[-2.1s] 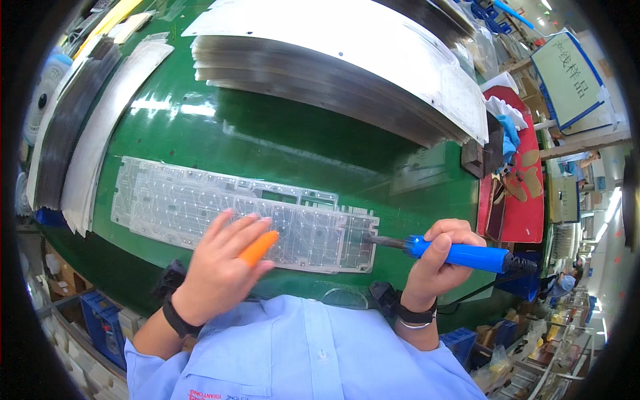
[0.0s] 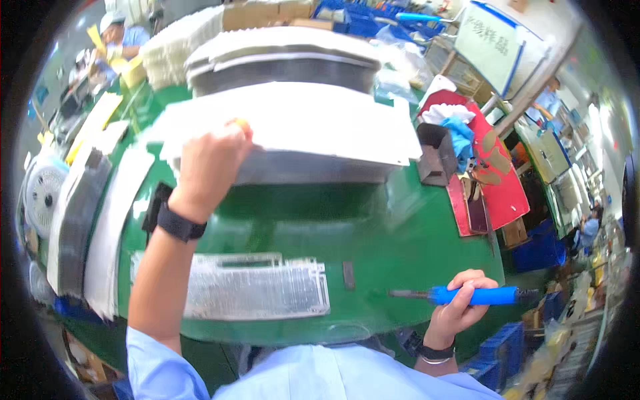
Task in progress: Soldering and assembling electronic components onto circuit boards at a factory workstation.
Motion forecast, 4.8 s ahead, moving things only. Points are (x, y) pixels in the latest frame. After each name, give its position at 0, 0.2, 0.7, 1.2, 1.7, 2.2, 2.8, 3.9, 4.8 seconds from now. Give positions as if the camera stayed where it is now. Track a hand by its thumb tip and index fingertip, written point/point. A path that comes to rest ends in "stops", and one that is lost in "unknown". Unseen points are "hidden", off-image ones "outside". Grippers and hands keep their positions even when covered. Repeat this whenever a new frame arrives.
blue soldering iron: (464, 296) (460, 297) (457, 298) (465, 298) (464, 283) (425, 265) (406, 255) (459, 282) (468, 287)
clear circuit membrane sheet: (285, 122) (292, 130) (288, 114) (290, 115) (249, 281) (252, 289) (250, 289) (230, 291) (246, 289)
left hand: (252, 151)/(241, 137) (290, 176)/(286, 129) (298, 133)/(304, 126) (267, 134)/(274, 124) (259, 307)/(259, 295) (286, 332)/(270, 304) (286, 331)/(272, 303) (272, 319)/(258, 276) (228, 241)/(226, 229)
right hand: (467, 281)/(470, 284) (455, 282)/(459, 285) (457, 286)/(458, 287) (466, 285)/(465, 289) (471, 269)/(473, 271) (430, 249)/(437, 247) (392, 242)/(406, 239) (476, 269)/(474, 269) (488, 273)/(485, 276)

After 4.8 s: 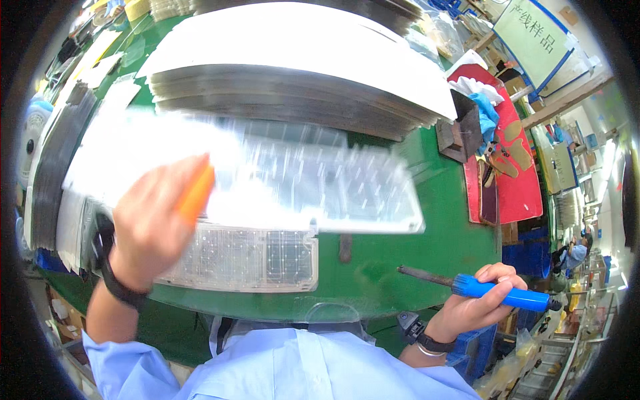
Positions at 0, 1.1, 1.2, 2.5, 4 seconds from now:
blue soldering iron: (482, 290) (436, 253) (438, 254) (482, 283) (483, 297)
clear circuit membrane sheet: (245, 180) (213, 258) (212, 258) (218, 297) (195, 261)
left hand: (198, 190)/(197, 173) (273, 316)/(261, 262) (281, 317)/(273, 264) (169, 307)/(178, 284) (259, 56)/(256, 50)
right hand: (508, 279)/(501, 281) (447, 230)/(451, 231) (452, 231)/(455, 233) (511, 274)/(503, 273) (505, 289)/(496, 288)

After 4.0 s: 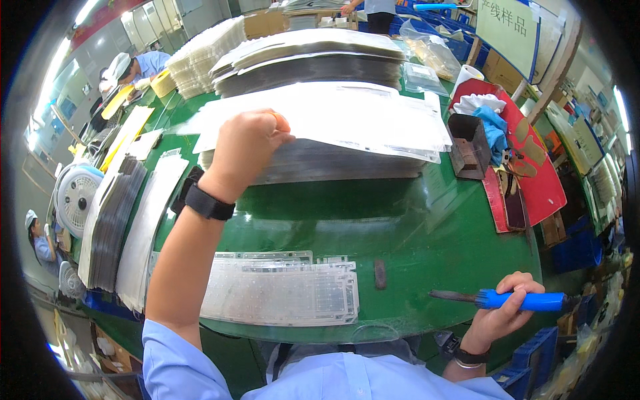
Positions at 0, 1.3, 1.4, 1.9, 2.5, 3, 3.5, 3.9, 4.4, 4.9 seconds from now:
blue soldering iron: (504, 300) (436, 265) (433, 264) (476, 278) (491, 287) (488, 292) (500, 298) stops
clear circuit membrane sheet: (305, 120) (272, 297) (271, 296) (273, 291) (279, 289) (267, 295) (263, 292) stops
left hand: (283, 136)/(280, 131) (274, 326)/(264, 310) (283, 331)/(265, 308) (370, 321)/(379, 281) (337, 332)/(331, 280) (285, 219)/(279, 177) (313, 285)/(323, 268) (291, 274)/(298, 267) (313, 157)/(314, 127) (313, 130)/(312, 121)
right hand: (523, 287)/(517, 289) (433, 249)/(448, 245) (427, 249)/(443, 245) (495, 256)/(494, 261) (512, 269)/(510, 273) (506, 277)/(505, 278) (520, 284)/(516, 286) stops

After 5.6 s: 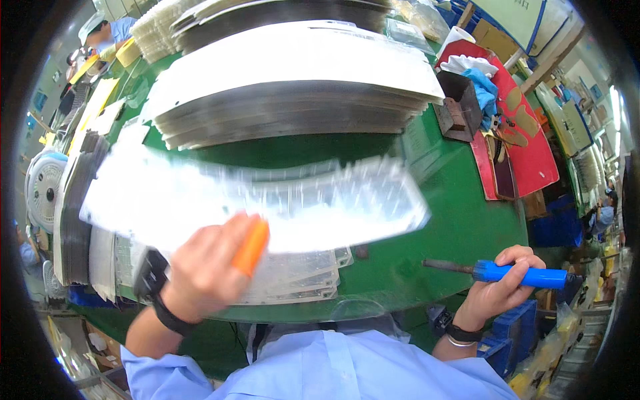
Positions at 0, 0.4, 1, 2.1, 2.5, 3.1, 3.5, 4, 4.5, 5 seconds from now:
blue soldering iron: (500, 274) (470, 257) (438, 234) (492, 269) (501, 269) (499, 270) (502, 275) (502, 274) (502, 277) (495, 267)
clear circuit membrane sheet: (255, 205) (250, 264) (245, 265) (249, 261) (262, 281) (229, 270) (225, 267) (226, 271) (226, 271) hidden
clear circuit membrane sheet: hidden hidden hidden hidden hidden hidden hidden (295, 54) (284, 57) (254, 263)
left hand: (246, 244)/(248, 228) (257, 292)/(260, 278) (301, 315)/(279, 277) (302, 292)/(291, 236) (236, 334)/(245, 299) (242, 307)/(229, 274) (311, 298)/(312, 262) (280, 117)/(274, 76) (254, 91)/(258, 79) (262, 284)/(267, 267)
right hand: (526, 261)/(521, 263) (497, 241)/(495, 236) (429, 215)/(443, 210) (520, 254)/(514, 255) (528, 254)/(521, 257) (528, 256)/(521, 257) (530, 262)/(523, 262) (523, 261)/(516, 263) (523, 263)/(517, 265) (521, 251)/(515, 252)

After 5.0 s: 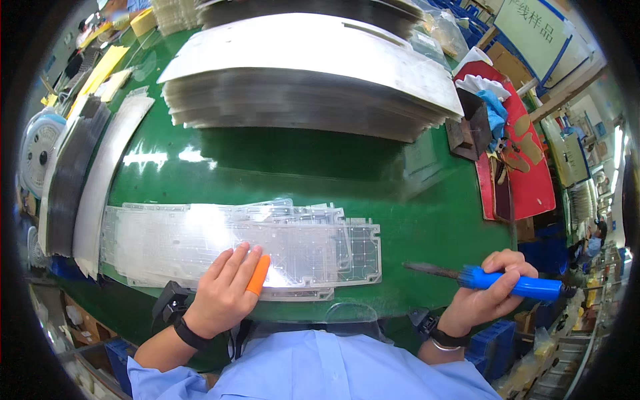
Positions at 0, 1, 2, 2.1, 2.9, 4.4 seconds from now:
blue soldering iron: (490, 281) (443, 237) (482, 278) (483, 279) (497, 281) (495, 290)
clear circuit membrane sheet: (248, 255) (234, 252) (229, 254) (229, 254) (221, 258) (225, 263)
left hand: (252, 277)/(260, 260) (305, 301)/(293, 261) (345, 287)/(363, 251) (343, 287)/(360, 249) (153, 287)/(156, 269) (289, 72)/(295, 34)
right hand: (516, 267)/(509, 268) (432, 218)/(446, 218) (508, 263)/(502, 263) (509, 263)/(503, 264) (524, 267)/(516, 270) (519, 278)/(511, 280)

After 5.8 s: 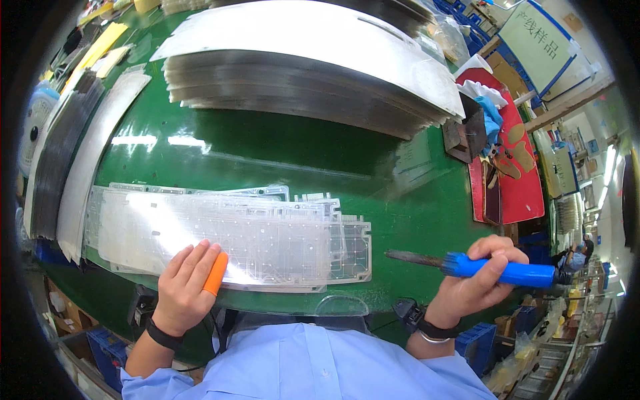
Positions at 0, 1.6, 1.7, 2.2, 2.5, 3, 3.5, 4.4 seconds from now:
blue soldering iron: (478, 269) (480, 278) (481, 279) (487, 280) (486, 279) (488, 285) (479, 269) (484, 270)
clear circuit membrane sheet: (232, 245) (232, 243) (231, 242) (211, 234) (208, 242) (197, 236) hidden hidden
bundle of clear membrane sheets: hidden hidden hidden hidden (207, 240) (198, 232) (196, 284) (96, 157)
left hand: (214, 273)/(218, 258) (344, 285)/(351, 250) (344, 284)/(350, 250) (331, 279)/(348, 236) (190, 273)/(173, 224) (202, 277)/(196, 205) (175, 309)/(179, 289) (97, 177)/(95, 177)
right hand: (504, 254)/(496, 255) (507, 263)/(501, 266) (507, 264)/(501, 267) (509, 265)/(500, 271) (505, 273)/(503, 263) (518, 272)/(501, 270) (515, 252)/(494, 253) (523, 256)/(502, 260)

